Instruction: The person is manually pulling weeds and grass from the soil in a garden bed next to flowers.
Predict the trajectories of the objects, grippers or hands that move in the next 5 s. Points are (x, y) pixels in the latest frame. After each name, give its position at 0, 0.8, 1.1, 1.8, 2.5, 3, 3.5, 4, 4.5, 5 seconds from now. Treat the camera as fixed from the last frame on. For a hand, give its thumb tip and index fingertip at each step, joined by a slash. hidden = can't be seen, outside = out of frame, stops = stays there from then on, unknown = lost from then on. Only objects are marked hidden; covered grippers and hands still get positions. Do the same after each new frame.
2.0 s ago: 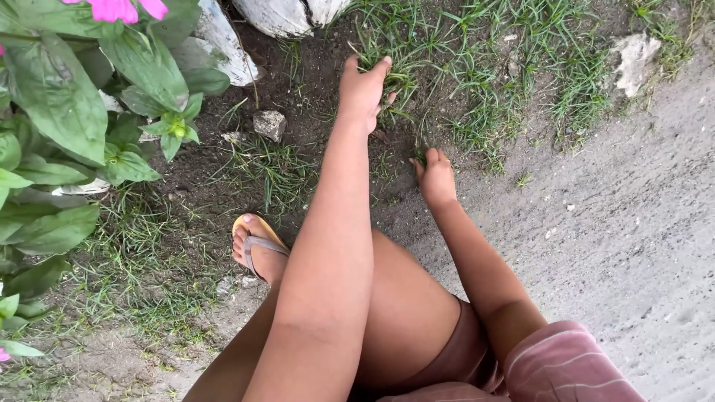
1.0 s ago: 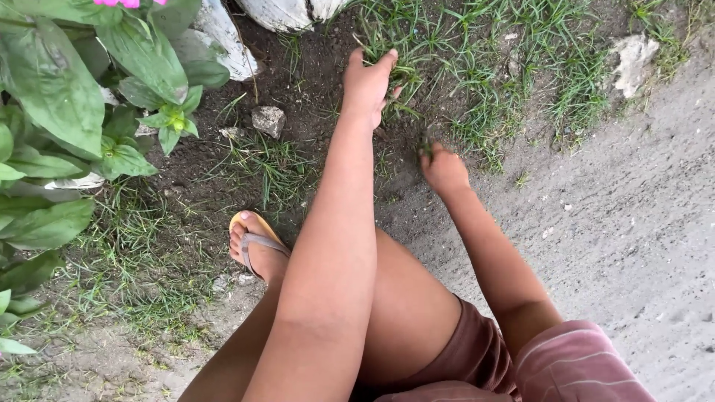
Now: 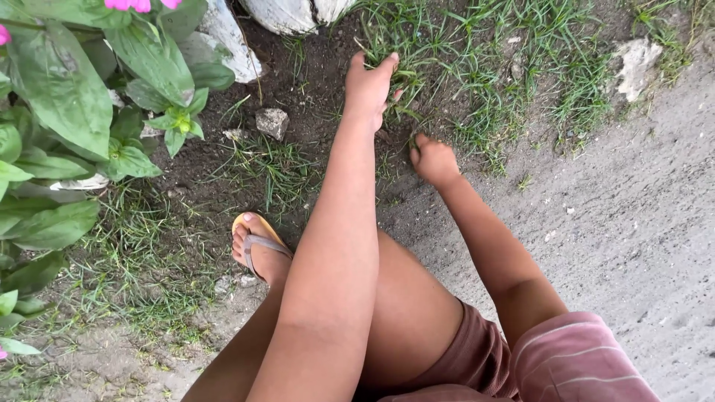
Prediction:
bunch of green grass and weeds: (394, 70) (396, 73) (388, 77) (367, 53) (344, 59) (354, 60) (340, 66) (341, 64) (345, 62) (350, 61)
left hand: (395, 55)/(363, 50) (397, 55)/(368, 49) (386, 61)/(362, 52) (366, 41)/(326, 57) (355, 58)/(338, 50) (365, 60)/(346, 51) (347, 51)/(312, 56) (350, 52)/(306, 62) (355, 48)/(310, 62) (359, 46)/(315, 58)
right hand: (417, 145)/(416, 158) (388, 156)/(389, 156) (421, 114)/(429, 128) (364, 120)/(380, 89) (412, 129)/(412, 126) (374, 136)/(382, 117) (385, 136)/(390, 145) (367, 149)/(374, 141) (364, 158)/(360, 148) (372, 161)/(368, 147)

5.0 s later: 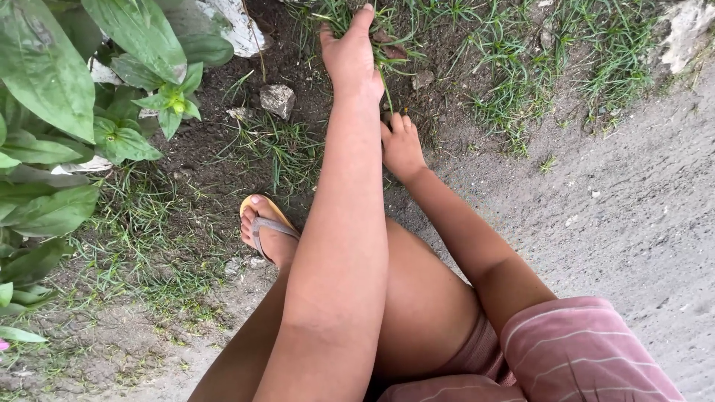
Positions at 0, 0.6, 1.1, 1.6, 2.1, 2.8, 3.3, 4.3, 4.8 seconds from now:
bunch of green grass and weeds: (360, 26) (363, 27) (362, 26) (366, 25) (334, 34) (322, 37) (330, 37) (347, 34) (355, 35)
left hand: (369, 7)/(323, 24) (374, 8)/(325, 24) (370, 9)/(321, 26) (380, 6)/(328, 22) (335, 19)/(297, 37) (324, 23)/(293, 58) (341, 32)/(314, 47) (362, 7)/(325, 38) (360, 14)/(327, 34)
right hand: (383, 137)/(379, 123) (383, 129)/(381, 116) (398, 113)/(409, 120) (383, 157)/(382, 142) (384, 145)/(387, 144) outside (396, 44)/(401, 37) outside (386, 74)/(393, 81)

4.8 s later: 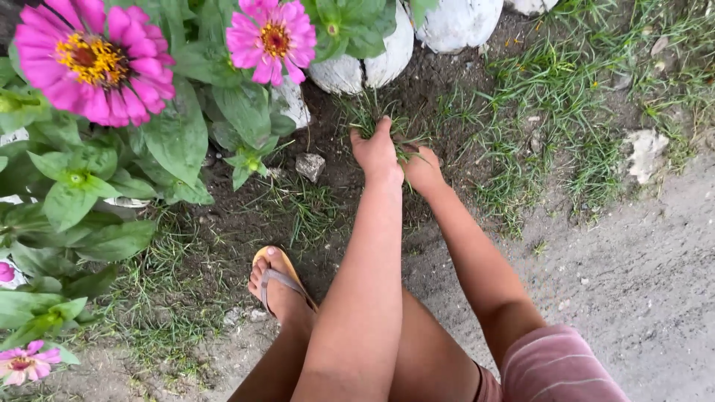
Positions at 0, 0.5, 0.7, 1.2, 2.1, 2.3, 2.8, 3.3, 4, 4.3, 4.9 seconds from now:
bunch of green grass and weeds: (380, 125) (400, 129) (392, 136) (376, 132) (389, 135) (396, 141) (392, 134) (392, 133) (387, 135) (384, 134) (380, 135)
left hand: (387, 111)/(357, 121) (413, 113)/(378, 128) (399, 122)/(372, 132) (377, 121)/(349, 134) (394, 122)/(362, 136) (406, 127)/(372, 139) (396, 128)/(364, 135) (395, 129)/(365, 136) (390, 125)/(357, 138) (386, 125)/(350, 140) (384, 123)/(352, 140)
right hand: (397, 155)/(402, 161) (418, 136)/(426, 145) (402, 155)/(405, 146) (420, 91)/(440, 93) (443, 141)/(438, 152) (412, 149)/(419, 155) (432, 112)/(435, 99) (438, 118)/(445, 123) (421, 117)/(425, 104) (439, 102)/(452, 79) (414, 127)/(420, 126)

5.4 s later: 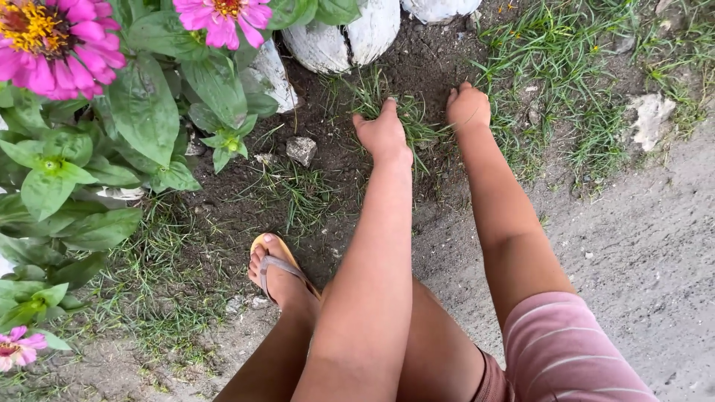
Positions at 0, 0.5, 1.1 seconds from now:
bunch of green grass and weeds: (388, 108) (399, 111) (418, 120)
left hand: (392, 97)/(358, 116) (406, 94)/(370, 111) (433, 99)/(390, 109)
right hand: (449, 92)/(462, 97) (470, 105)/(455, 106) (438, 133)/(434, 121)

